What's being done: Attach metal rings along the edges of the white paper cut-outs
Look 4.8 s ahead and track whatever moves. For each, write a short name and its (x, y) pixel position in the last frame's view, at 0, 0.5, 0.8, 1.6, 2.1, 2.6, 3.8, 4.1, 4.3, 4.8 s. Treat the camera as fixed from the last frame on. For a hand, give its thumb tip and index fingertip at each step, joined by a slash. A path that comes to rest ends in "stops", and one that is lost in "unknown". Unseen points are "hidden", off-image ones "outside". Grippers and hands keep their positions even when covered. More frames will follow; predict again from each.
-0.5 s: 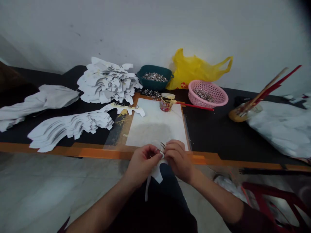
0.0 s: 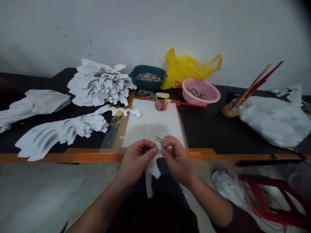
white paper cut-out with metal rings: (153, 162) (154, 163) (153, 165) (155, 166) (147, 159) (152, 141) (152, 143) (155, 144) (153, 143) (151, 142)
left hand: (159, 150)/(157, 149) (158, 150)/(157, 150) (157, 152)/(157, 152) (157, 153)/(153, 156) (160, 149)/(159, 149) (157, 151)/(158, 153) stops
right hand: (163, 150)/(162, 149) (162, 151)/(162, 146) (159, 154)/(159, 151) (161, 152)/(161, 154) (164, 149)/(162, 151) (164, 153)/(162, 154) (164, 152)/(163, 155) (166, 151)/(165, 154) (164, 153)/(164, 156) (167, 155)/(165, 158)

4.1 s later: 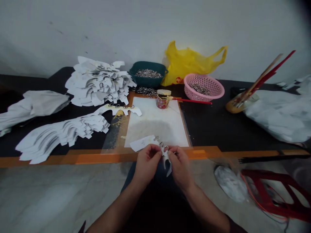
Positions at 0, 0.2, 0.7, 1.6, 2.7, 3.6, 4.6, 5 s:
white paper cut-out with metal rings: (157, 144) (156, 142) (154, 141) (156, 151) (150, 141) (148, 139) stops
left hand: (162, 152)/(161, 152) (165, 153)/(163, 153) (160, 151)/(161, 153) (159, 148)/(163, 136) (159, 139)/(164, 131) (161, 141)/(165, 141) (161, 146)/(164, 146) (160, 146)/(164, 146)
right hand: (169, 151)/(168, 154) (168, 152)/(167, 156) (170, 154)/(169, 158) (169, 152)/(170, 155) (168, 142)/(165, 141) (169, 140)/(164, 141) (169, 140)/(167, 145) (174, 145)/(167, 147)

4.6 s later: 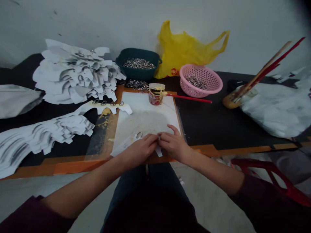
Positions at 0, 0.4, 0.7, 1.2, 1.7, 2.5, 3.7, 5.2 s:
white paper cut-out with metal rings: (140, 140) (139, 139) (138, 138) (137, 140) (137, 140) (136, 140) (139, 141) (140, 146)
left hand: (154, 149)/(158, 149) (152, 149)/(157, 148) (157, 145)/(156, 147) (157, 148)/(157, 144) (156, 147)/(157, 144) (156, 146)/(158, 145) (151, 150)/(155, 152) (149, 171)/(148, 160)
right hand: (163, 142)/(161, 147) (168, 147)/(161, 149) (167, 148)/(160, 149) (169, 148)/(159, 149) (168, 148)/(159, 148) (165, 150)/(157, 149) (167, 157)/(157, 152) (158, 149)/(154, 141)

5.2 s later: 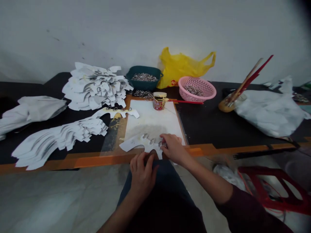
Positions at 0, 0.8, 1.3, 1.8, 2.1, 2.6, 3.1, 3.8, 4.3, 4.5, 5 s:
white paper cut-out with metal rings: (147, 144) (148, 146) (150, 147) (151, 145) (149, 149) (145, 149) (145, 147) (144, 145) (145, 145) (153, 150) (154, 155)
left hand: (155, 165)/(154, 155) (157, 153)/(155, 155) (157, 155)/(157, 152) unknown
right hand: (163, 146)/(160, 139) (160, 155)/(158, 143) (163, 157)/(158, 147) (160, 151)/(160, 147) (160, 151)/(158, 149) (162, 153)/(159, 150) (166, 151)/(161, 150) (162, 148)/(161, 149) (167, 143)/(164, 143) (169, 142)/(166, 143) (168, 152)/(168, 155)

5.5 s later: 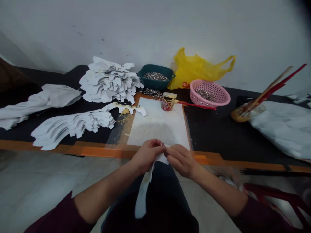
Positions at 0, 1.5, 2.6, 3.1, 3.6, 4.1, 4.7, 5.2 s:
white paper cut-out with metal rings: (153, 164) (155, 167) (149, 137) (152, 141) (154, 142) (153, 142) (155, 144) (155, 146)
left hand: (169, 148)/(163, 147) (160, 154)/(156, 157) (162, 146)/(162, 145) (161, 152)/(163, 154) (166, 153)/(164, 154) (165, 153)/(164, 156) (164, 154)/(165, 157) (162, 159)/(165, 161)
right hand: (169, 158)/(166, 162) (164, 154)/(162, 155) (170, 147)/(172, 144) (165, 154)/(169, 147) (169, 152)/(174, 147) (170, 153)/(175, 150) (171, 158)/(173, 154) (174, 161)/(178, 160)

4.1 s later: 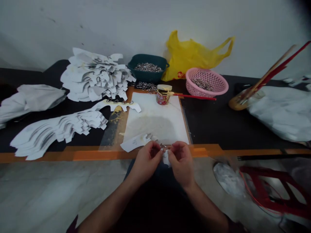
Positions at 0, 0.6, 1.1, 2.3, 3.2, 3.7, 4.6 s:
white paper cut-out with metal rings: (150, 140) (152, 141) (152, 143) (139, 138) (141, 136) stops
left hand: (163, 151)/(162, 153) (162, 152)/(163, 155) (161, 156)/(164, 159) (158, 137)/(162, 133) (158, 135)/(161, 128) (160, 138)/(165, 137) (161, 138)/(166, 136)
right hand: (169, 150)/(174, 146) (169, 155)/(172, 151) (173, 158)/(177, 156) (169, 139)/(169, 135) (169, 138)/(165, 136) stops

